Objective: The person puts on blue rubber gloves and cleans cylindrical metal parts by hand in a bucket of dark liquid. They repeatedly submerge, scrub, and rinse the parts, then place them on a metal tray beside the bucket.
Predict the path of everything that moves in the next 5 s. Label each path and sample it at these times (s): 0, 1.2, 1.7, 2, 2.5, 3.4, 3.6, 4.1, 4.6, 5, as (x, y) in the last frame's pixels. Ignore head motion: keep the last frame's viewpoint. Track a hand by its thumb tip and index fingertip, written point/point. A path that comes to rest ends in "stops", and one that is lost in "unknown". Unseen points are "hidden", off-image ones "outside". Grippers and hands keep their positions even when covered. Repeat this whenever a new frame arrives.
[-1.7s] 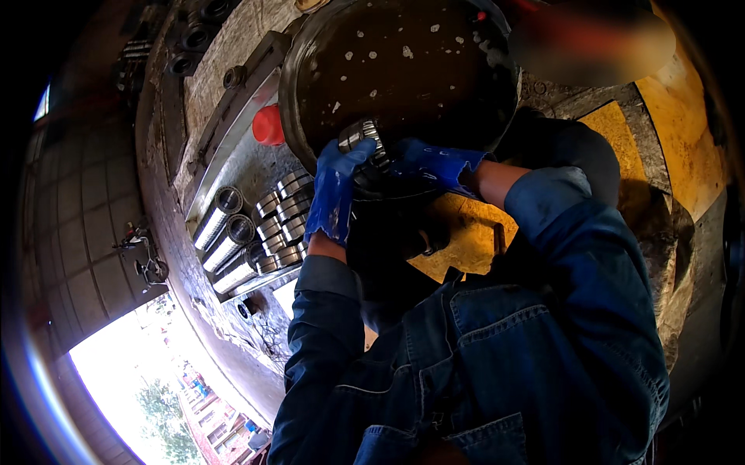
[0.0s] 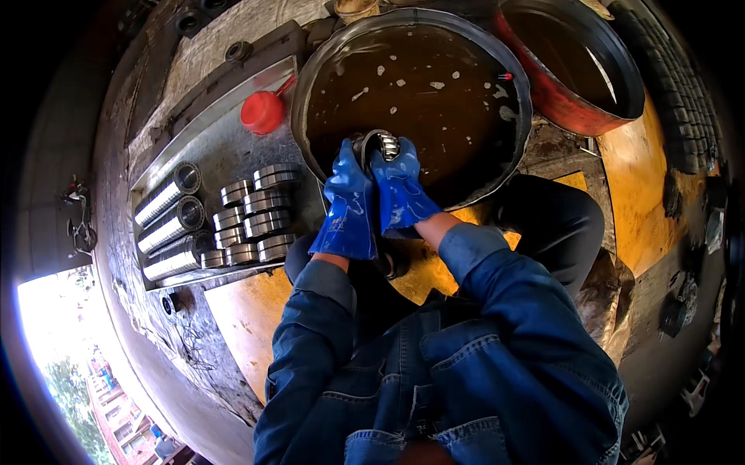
steel roller bearing: (380, 157) (369, 167) (376, 161) (374, 169) (372, 170) (368, 169) (376, 167) (374, 171) (385, 164) (366, 170)
left hand: (371, 165)/(339, 142) (359, 172)/(331, 152) (361, 169)/(336, 148) (358, 171)/(330, 150) (359, 170)/(331, 150) (360, 173)/(331, 154) (359, 168)/(332, 151) (364, 164)/(334, 147) (365, 165)/(336, 146) (358, 173)/(330, 154)
right hand: (372, 155)/(387, 142) (370, 164)/(375, 153) (372, 162)/(378, 153) (365, 151)/(366, 150) (363, 154)/(368, 143) (378, 170)/(388, 155) (358, 152)/(355, 151) (361, 149)/(363, 145) (364, 151)/(368, 140) (369, 171)/(385, 150)

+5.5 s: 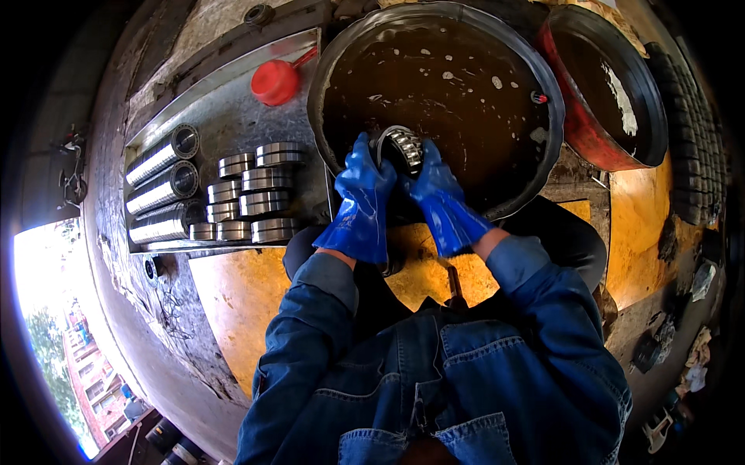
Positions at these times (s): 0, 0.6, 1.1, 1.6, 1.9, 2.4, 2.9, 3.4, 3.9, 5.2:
left hand: (391, 160)/(364, 133) (396, 155)/(369, 129) (393, 155)/(369, 132) (391, 156)/(365, 133) (399, 151)/(377, 126) (402, 152)/(381, 127) (396, 154)/(371, 129) (392, 154)/(367, 128) (397, 151)/(374, 130) (381, 128)/(386, 130)
right hand: (402, 166)/(423, 140) (404, 146)/(415, 132) (402, 156)/(419, 135) (399, 157)/(417, 134) (400, 141)/(402, 128) (405, 136)/(415, 122) (397, 139)/(398, 130) (393, 138)/(400, 125) (397, 138)/(401, 126) (415, 179)/(410, 167)

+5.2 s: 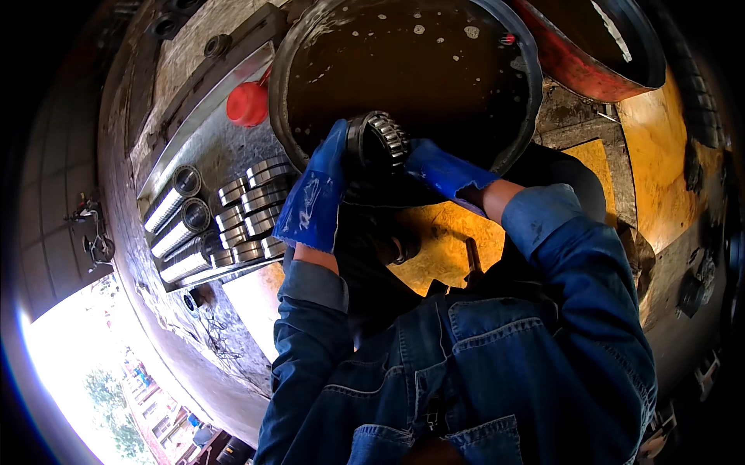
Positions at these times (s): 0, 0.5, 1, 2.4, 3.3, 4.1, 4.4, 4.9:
steel roller bearing: (376, 148) (378, 150) (375, 143) (382, 141) (382, 140) (386, 137) stops
left hand: (346, 128)/(356, 127) (354, 131)/(362, 129) (378, 127)/(362, 130) (380, 130)/(361, 131) stops
right hand: (399, 166)/(392, 155) (386, 178)/(382, 161) (375, 185)/(368, 171) (389, 167)/(382, 163) (378, 165)/(368, 150) (393, 158)/(383, 159) (384, 151)/(372, 145) (380, 152)/(369, 143)

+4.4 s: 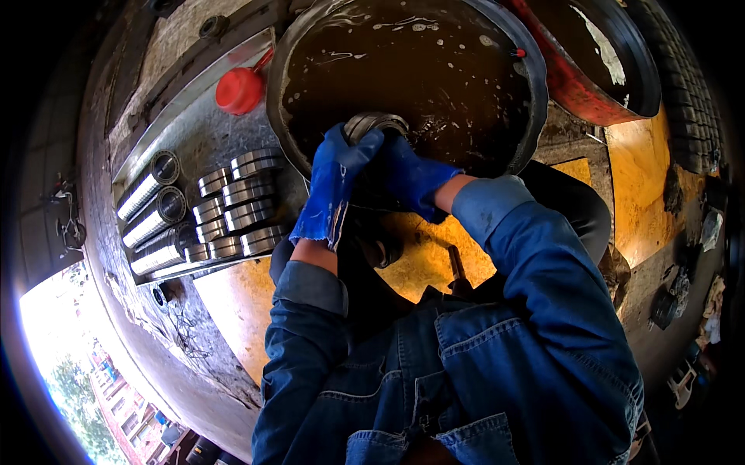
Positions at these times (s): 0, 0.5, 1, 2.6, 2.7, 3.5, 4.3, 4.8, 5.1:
steel roller bearing: (377, 137) (378, 136) (375, 138) (430, 154) (432, 151) (429, 169) stops
left hand: (371, 135)/(347, 130) (373, 134)/(347, 128) (378, 133)/(352, 128) (416, 149)/(394, 113) (418, 149)/(398, 113) (400, 165)/(403, 129) (405, 158)/(411, 134) stops
right hand: (373, 154)/(361, 147) (370, 155)/(358, 144) (370, 157)/(363, 152) (412, 162)/(410, 145) (416, 159)/(417, 142) (430, 160)/(450, 142) (421, 155)/(445, 136) stops

